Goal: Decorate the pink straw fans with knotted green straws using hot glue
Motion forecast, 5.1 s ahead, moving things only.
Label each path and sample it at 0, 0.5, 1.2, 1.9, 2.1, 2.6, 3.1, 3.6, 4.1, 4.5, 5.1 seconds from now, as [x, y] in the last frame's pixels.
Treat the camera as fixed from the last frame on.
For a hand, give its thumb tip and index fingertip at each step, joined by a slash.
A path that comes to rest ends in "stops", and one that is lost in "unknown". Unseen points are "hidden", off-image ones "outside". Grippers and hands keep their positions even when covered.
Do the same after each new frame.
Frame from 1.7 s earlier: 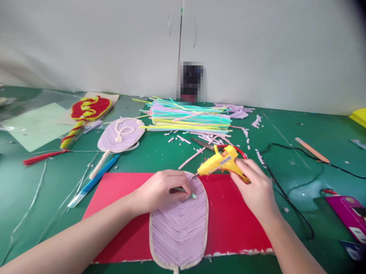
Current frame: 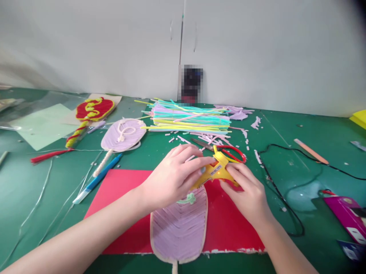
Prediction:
yellow hot glue gun: [216, 169] [213, 170] [213, 170] [222, 161] [222, 161] [223, 161] [223, 162] [221, 161] [225, 162] [235, 154] [234, 159]
short knotted green straw: [184, 202] [184, 202] [184, 202] [192, 199] [192, 198] [192, 200] [192, 200] [192, 200] [192, 197] [184, 183] [192, 178]
left hand: [200, 170]/[216, 163] [198, 168]/[214, 163] [199, 169]/[214, 164] [174, 208]/[179, 205] [167, 214]/[179, 203] [171, 206]/[183, 201] [170, 206]/[181, 202] [170, 205]/[180, 202] [167, 203]/[178, 202] [185, 178]/[186, 184] [186, 175]/[189, 178]
right hand: [226, 179]/[221, 166] [216, 181]/[219, 166] [215, 182]/[219, 167] [233, 172]/[230, 159] [234, 173]/[230, 160] [236, 172]/[230, 160] [236, 172]/[230, 161] [234, 172]/[228, 161] [237, 172]/[232, 161] [236, 168]/[245, 155] [236, 169]/[246, 157]

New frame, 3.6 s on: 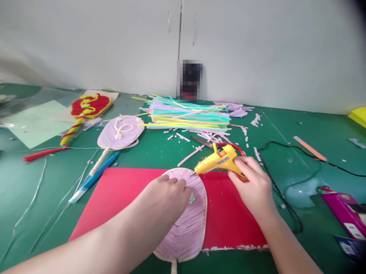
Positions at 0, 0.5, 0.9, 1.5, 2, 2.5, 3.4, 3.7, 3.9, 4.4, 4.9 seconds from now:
yellow hot glue gun: [221, 159] [224, 160] [234, 151] [234, 156] stops
pink straw fan with cream handle: [182, 219] [181, 218] [179, 216] [179, 216] [179, 216] [178, 215] [175, 214] [176, 213] [175, 212] [177, 214] [176, 215]
short knotted green straw: [191, 198] [191, 195] [183, 182] [191, 176] [190, 176] [183, 176] [180, 175] [181, 174] [181, 173] [180, 175] [180, 175]
left hand: [169, 203]/[179, 200] [166, 201]/[177, 200] [184, 176]/[185, 182] [185, 173]/[188, 176] [184, 171]/[185, 174] [177, 177]/[177, 169] [175, 177]/[173, 169] [180, 175]/[178, 167] [180, 174]/[178, 170] stops
right hand: [234, 170]/[228, 159] [237, 170]/[231, 159] [236, 165]/[244, 153] [236, 167]/[245, 154] [232, 168]/[229, 170] [205, 172]/[210, 187] [193, 174]/[191, 174] [194, 177]/[195, 176] [194, 178]/[194, 173] [190, 173]/[192, 175] [191, 175]/[191, 176]

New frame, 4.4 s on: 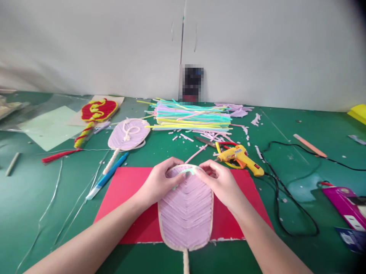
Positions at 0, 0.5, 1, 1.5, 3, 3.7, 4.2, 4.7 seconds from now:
pink straw fan with cream handle: [186, 207] [185, 208] [185, 209] [190, 202] [194, 198] stops
short knotted green straw: [188, 170] [188, 171] [188, 172] [188, 168] [193, 163] stops
left hand: [186, 174]/[185, 168] [186, 173]/[185, 167] [186, 173]/[185, 168] [184, 168]/[184, 162] stops
right hand: [196, 170]/[197, 172] [197, 171]/[197, 173] [196, 171]/[195, 175] [201, 167]/[200, 169] [208, 161]/[206, 164] [206, 161]/[204, 163] [210, 159]/[205, 164] [206, 163]/[205, 165]

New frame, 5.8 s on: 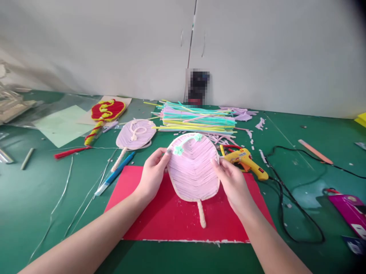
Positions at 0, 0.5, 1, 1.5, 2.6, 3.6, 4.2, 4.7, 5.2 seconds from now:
pink straw fan with cream handle: [194, 167] [193, 169] [189, 165] [194, 170] [241, 178] hidden [220, 187] [204, 177] [187, 176]
left hand: [171, 153]/[172, 157] [172, 153]/[173, 158] [167, 151]/[168, 155] [161, 156]/[170, 157] [168, 154]/[175, 157] [184, 169]/[187, 162] [189, 173]/[185, 176] [177, 158]/[173, 166] [171, 154]/[168, 160]
right hand: [212, 163]/[207, 162] [258, 156]/[233, 154] [220, 160]/[221, 151] [216, 160]/[210, 162] [202, 183]/[219, 189] unknown

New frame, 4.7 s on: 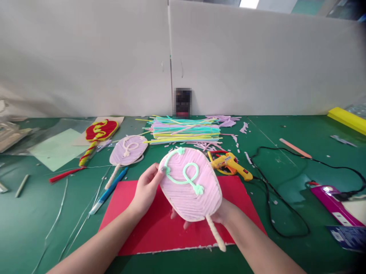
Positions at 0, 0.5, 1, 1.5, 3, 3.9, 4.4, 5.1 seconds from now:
yellow hot glue gun: [229, 161] [229, 161] [229, 161] [229, 161] [229, 161] [229, 161] [229, 161] [235, 152]
pink straw fan with cream handle: [190, 184] [175, 186] [180, 174] [184, 171] [167, 156] [179, 184] [177, 190] [180, 203]
short knotted green straw: hidden hidden hidden hidden [178, 137] [178, 154] [173, 162] [178, 173]
left hand: [165, 169]/[163, 178] [160, 167]/[158, 172] [171, 174]/[172, 167] [163, 169]/[166, 165] [161, 173]/[167, 170] [162, 167]/[168, 160] [163, 165]/[166, 164] [166, 173]/[171, 171]
right hand: [194, 183]/[179, 194] [189, 177]/[184, 172] [194, 171]/[190, 165] [197, 169]/[194, 161] [197, 179]/[182, 174] [197, 172]/[193, 172] unknown

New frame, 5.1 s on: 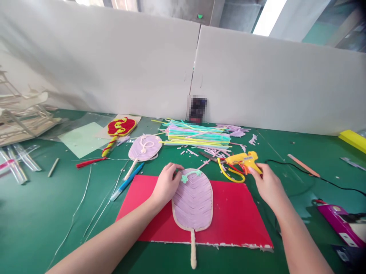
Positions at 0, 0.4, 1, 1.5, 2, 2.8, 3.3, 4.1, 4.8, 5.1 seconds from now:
yellow hot glue gun: [245, 160] [209, 164] [203, 172] [201, 172] [201, 173] [212, 164] [224, 167] [222, 169] stops
left hand: [179, 171]/[184, 170] [179, 158]/[187, 159] [194, 161]/[204, 163] [194, 166]/[204, 164] [194, 165]/[203, 166] [188, 157]/[193, 157] [184, 177]/[184, 178] [182, 176]/[181, 178] [183, 177]/[183, 178] [181, 174]/[181, 176]
right hand: [249, 167]/[250, 166] [220, 171]/[216, 162] [206, 188]/[208, 170] [206, 188]/[207, 173] [205, 188]/[207, 174] [211, 178]/[217, 168] [226, 181]/[234, 170] [220, 183]/[228, 177] [222, 182]/[230, 178] [221, 182]/[231, 177]

